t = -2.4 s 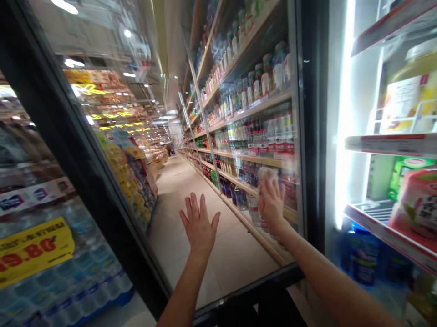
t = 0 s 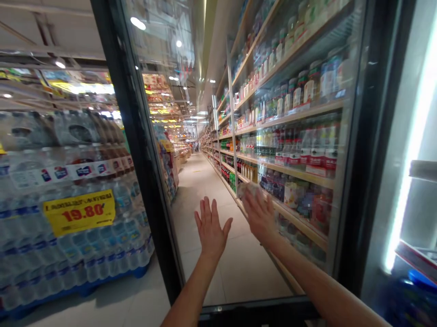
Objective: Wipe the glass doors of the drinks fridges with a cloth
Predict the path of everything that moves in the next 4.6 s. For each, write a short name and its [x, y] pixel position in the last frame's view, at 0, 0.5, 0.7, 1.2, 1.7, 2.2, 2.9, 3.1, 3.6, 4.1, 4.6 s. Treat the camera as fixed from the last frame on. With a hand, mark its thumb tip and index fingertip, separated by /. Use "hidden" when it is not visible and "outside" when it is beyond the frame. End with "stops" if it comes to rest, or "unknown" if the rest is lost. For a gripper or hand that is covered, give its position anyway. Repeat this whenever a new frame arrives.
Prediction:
crumpled beige cloth: [250, 192] [251, 188] [243, 185] [203, 173] [154, 109] [168, 95] [197, 83] [208, 92] [217, 114] [163, 112] [218, 109]
left hand: [228, 217]/[214, 201] [220, 219]/[210, 203] [226, 218]/[220, 201] [205, 185]/[200, 169] [181, 125]/[169, 104] [189, 111]/[186, 93] [213, 102]/[213, 83] [213, 108]/[214, 90] [213, 127]/[218, 110] [194, 126]/[188, 107] [226, 129]/[226, 109]
right hand: [258, 205]/[251, 191] [252, 206]/[243, 194] [246, 202]/[246, 184] [242, 179]/[242, 159] [242, 140]/[239, 120] [259, 130]/[258, 111] [276, 129]/[276, 106] [276, 129]/[276, 106] [273, 131]/[271, 110] stops

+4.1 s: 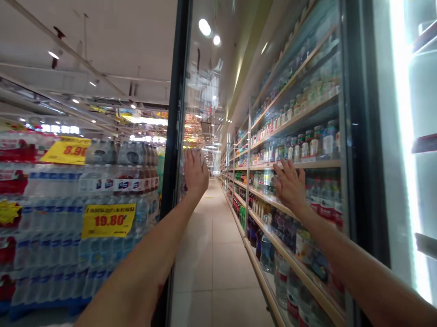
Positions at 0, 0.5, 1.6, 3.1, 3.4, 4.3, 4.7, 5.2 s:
crumpled beige cloth: [195, 157] [233, 158] [199, 162] [192, 193] [205, 203] [295, 162] [282, 158] [312, 152]
left hand: [214, 168]/[212, 154] [237, 173]/[239, 159] [216, 177]/[215, 163] [203, 207]/[203, 192] [209, 219]/[215, 206] [222, 205]/[215, 186] [229, 194]/[222, 176] [228, 194]/[221, 177]
right hand: [276, 178]/[274, 164] [276, 178]/[274, 164] [275, 179]/[276, 164] [249, 192]/[252, 174] [250, 192]/[252, 175] [278, 178]/[280, 165] [279, 174]/[279, 161] [297, 169]/[301, 156]

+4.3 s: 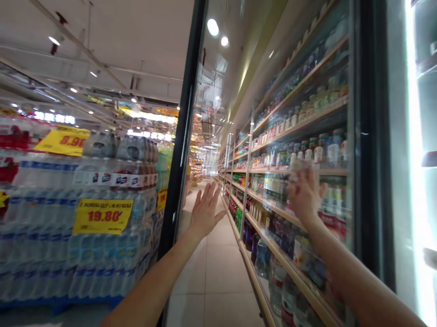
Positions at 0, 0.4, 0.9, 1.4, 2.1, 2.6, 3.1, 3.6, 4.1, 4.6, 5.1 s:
crumpled beige cloth: [302, 169] [289, 164] [319, 160] [336, 161] [281, 159] [302, 174] [294, 184] [267, 199] [296, 207] [314, 202] [276, 198]
left hand: [226, 209]/[220, 188] [234, 197]/[228, 179] [232, 197]/[227, 180] [232, 196]/[227, 179] [231, 196]/[226, 180] [232, 197]/[227, 181] [233, 199]/[228, 181] [239, 209]/[230, 190] [238, 211]/[230, 193] [238, 214]/[231, 195] [238, 215]/[231, 196]
right hand: [284, 184]/[287, 171] [285, 180]/[286, 167] [304, 176]/[308, 163] [314, 172]/[321, 160] [281, 172]/[278, 160] [284, 190]/[289, 174] [289, 201]/[294, 186] [274, 217]/[273, 201] [290, 223]/[292, 208] [292, 216]/[301, 201] [272, 218]/[276, 202]

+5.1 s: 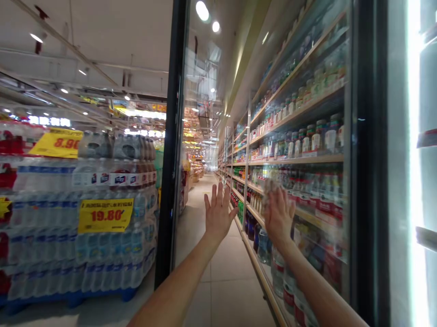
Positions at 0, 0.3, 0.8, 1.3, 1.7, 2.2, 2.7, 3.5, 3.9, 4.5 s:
crumpled beige cloth: [272, 189] [291, 184] [245, 195] [276, 178] [269, 169] [232, 181] [221, 180] [198, 217] [204, 206] [223, 195]
left hand: [236, 207]/[228, 188] [234, 210]/[229, 191] [231, 212]/[227, 194] [225, 219]/[218, 199] [216, 219]/[210, 200] [223, 213]/[222, 195] [223, 193]/[226, 180] [195, 242]/[205, 231] [200, 229]/[209, 218] [218, 217]/[230, 209]
right hand: [270, 208]/[273, 193] [276, 203]/[283, 188] [259, 205]/[254, 191] [264, 196]/[265, 181] [256, 191]/[256, 176] [239, 196]/[238, 179] [266, 195]/[268, 178] [263, 199]/[261, 184] stops

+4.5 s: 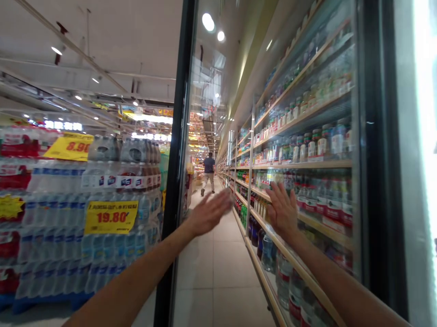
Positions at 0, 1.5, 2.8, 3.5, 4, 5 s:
crumpled beige cloth: [226, 199] [249, 178] [203, 173] [211, 173] [224, 177] [276, 147]
left hand: [221, 221]/[233, 213] [243, 193]/[253, 183] [209, 196]/[214, 183] [214, 188]/[218, 176] [225, 200]/[219, 176] [224, 201]/[219, 180]
right hand: [269, 204]/[265, 188] [271, 204]/[270, 187] [271, 204]/[268, 188] [270, 204]/[267, 189] [224, 196]/[221, 183] [273, 156]/[276, 143]

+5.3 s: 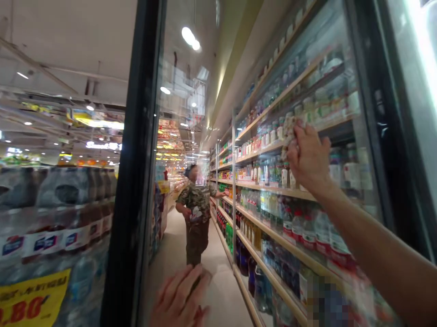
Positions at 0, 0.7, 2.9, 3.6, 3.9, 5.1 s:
crumpled beige cloth: [292, 133] [306, 52] hidden hidden hidden outside
framed glass fridge door: [249, 191] [257, 170] hidden hidden hidden hidden
left hand: [201, 289]/[208, 265] [140, 118]/[124, 100] unknown
right hand: [291, 146]/[294, 128] [300, 55]/[305, 52] unknown

